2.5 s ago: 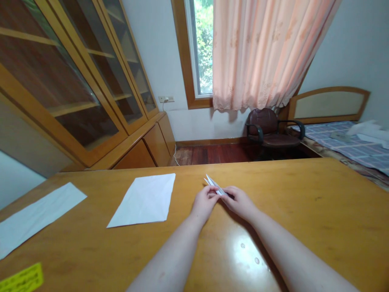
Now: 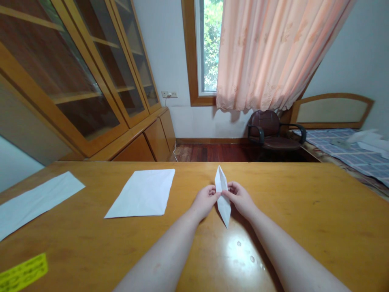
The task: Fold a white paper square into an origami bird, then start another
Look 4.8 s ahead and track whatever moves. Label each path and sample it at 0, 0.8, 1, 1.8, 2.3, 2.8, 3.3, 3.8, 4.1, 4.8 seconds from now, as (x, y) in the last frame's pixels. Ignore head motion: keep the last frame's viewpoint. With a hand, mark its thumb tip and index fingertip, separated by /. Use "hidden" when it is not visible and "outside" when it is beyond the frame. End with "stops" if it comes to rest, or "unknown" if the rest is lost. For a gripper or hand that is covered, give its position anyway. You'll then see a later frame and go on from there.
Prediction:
folded white paper origami bird: (222, 197) (221, 198) (220, 198) (220, 204) (220, 205) (220, 205) (220, 207) (219, 208) (219, 207) (217, 203)
right hand: (222, 191)/(225, 190) (223, 190)/(224, 194) (222, 191)/(224, 196) (224, 189)/(224, 191) (224, 191)/(224, 191) (224, 191)/(223, 192) (223, 193)/(222, 194) (227, 186)/(227, 192) (230, 184)/(230, 192) (221, 196)/(219, 193)

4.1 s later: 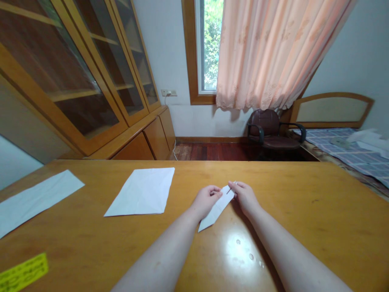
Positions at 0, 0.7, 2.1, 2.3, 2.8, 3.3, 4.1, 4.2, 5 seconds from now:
folded white paper origami bird: (218, 206) (216, 202) (222, 204) (222, 205) (222, 208) (221, 201) (228, 189) (231, 186) (242, 181)
left hand: (223, 194)/(222, 193) (220, 188)/(218, 188) (226, 202)/(222, 185) (226, 203)/(224, 186) (227, 206)/(228, 199) (224, 197)/(222, 195) (223, 196)/(221, 188) (221, 192)/(220, 187) (218, 189)/(216, 187)
right hand: (229, 182)/(229, 191) (220, 195)/(218, 192) (222, 194)/(221, 191) (222, 195)/(221, 193) (229, 182)/(230, 191) (223, 189)/(224, 190) (234, 179)/(233, 182) (238, 177)/(237, 182) (250, 175)/(248, 181)

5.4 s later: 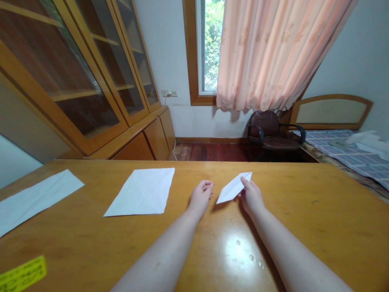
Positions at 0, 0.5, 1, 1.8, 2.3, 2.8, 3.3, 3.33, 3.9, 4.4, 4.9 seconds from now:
folded white paper origami bird: (234, 187) (227, 202) (227, 205) (225, 202) (227, 202) (222, 198) stops
left hand: (214, 184)/(213, 186) (227, 195)/(225, 186) (224, 201)/(230, 197) (221, 198)/(227, 197) (223, 202)/(228, 195) (219, 191)/(223, 190) (219, 189)/(218, 190) (219, 189)/(218, 190) (221, 190)/(218, 190) (220, 189)/(220, 190) (219, 190)/(215, 179)
right hand: (241, 177)/(241, 183) (227, 185)/(225, 189) (225, 187)/(225, 191) (225, 188)/(224, 192) (224, 188)/(225, 188) (227, 192)/(223, 187) (222, 193)/(221, 191) (221, 193)/(222, 191) (223, 189)/(226, 194) (222, 190)/(227, 194) (222, 192)/(225, 186)

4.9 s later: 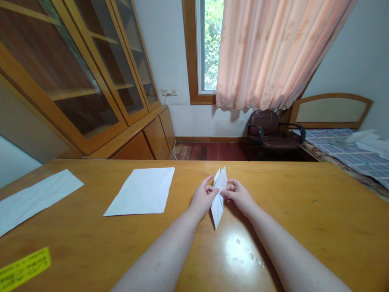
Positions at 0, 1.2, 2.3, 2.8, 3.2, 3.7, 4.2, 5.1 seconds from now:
folded white paper origami bird: (219, 197) (221, 204) (220, 203) (220, 205) (219, 204) stops
left hand: (219, 190)/(214, 178) (219, 189)/(218, 194) (219, 189)/(219, 192) (219, 189)/(220, 193) (219, 188)/(220, 193) (219, 189)/(220, 193) (219, 188)/(217, 193) (217, 186)/(216, 191)
right hand: (221, 191)/(225, 185) (221, 190)/(221, 196) (220, 192)/(222, 198) (225, 185)/(226, 196) (226, 184)/(227, 194) (223, 186)/(228, 196) (223, 188)/(227, 198) (218, 201)/(220, 201)

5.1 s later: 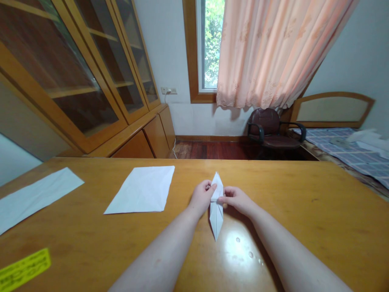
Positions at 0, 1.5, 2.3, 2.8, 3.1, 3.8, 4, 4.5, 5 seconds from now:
folded white paper origami bird: (216, 204) (221, 204) (222, 203) (223, 202) (223, 201) (224, 199) (224, 197) (223, 192) (221, 200)
right hand: (218, 200)/(219, 199) (218, 200)/(217, 201) (218, 200)/(218, 200) (218, 198)/(218, 199) (218, 197)/(220, 195) (218, 195)/(219, 193) (219, 194)/(220, 192) (220, 194)/(217, 187) (219, 193)/(216, 188)

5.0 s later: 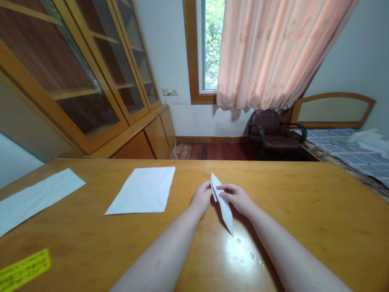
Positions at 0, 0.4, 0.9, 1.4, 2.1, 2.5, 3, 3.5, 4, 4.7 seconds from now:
folded white paper origami bird: (222, 200) (221, 202) (221, 202) (223, 201) (224, 199) (225, 199) (222, 188) (223, 186) (219, 183) (220, 181)
left hand: (214, 190)/(219, 187) (216, 188)/(219, 188) (217, 188)/(213, 177) (214, 194)/(220, 187) (224, 199)/(225, 194) (223, 199)/(227, 194) (224, 196)/(227, 194) (223, 193)/(226, 194) (220, 190)/(221, 190) (221, 190)/(219, 191)

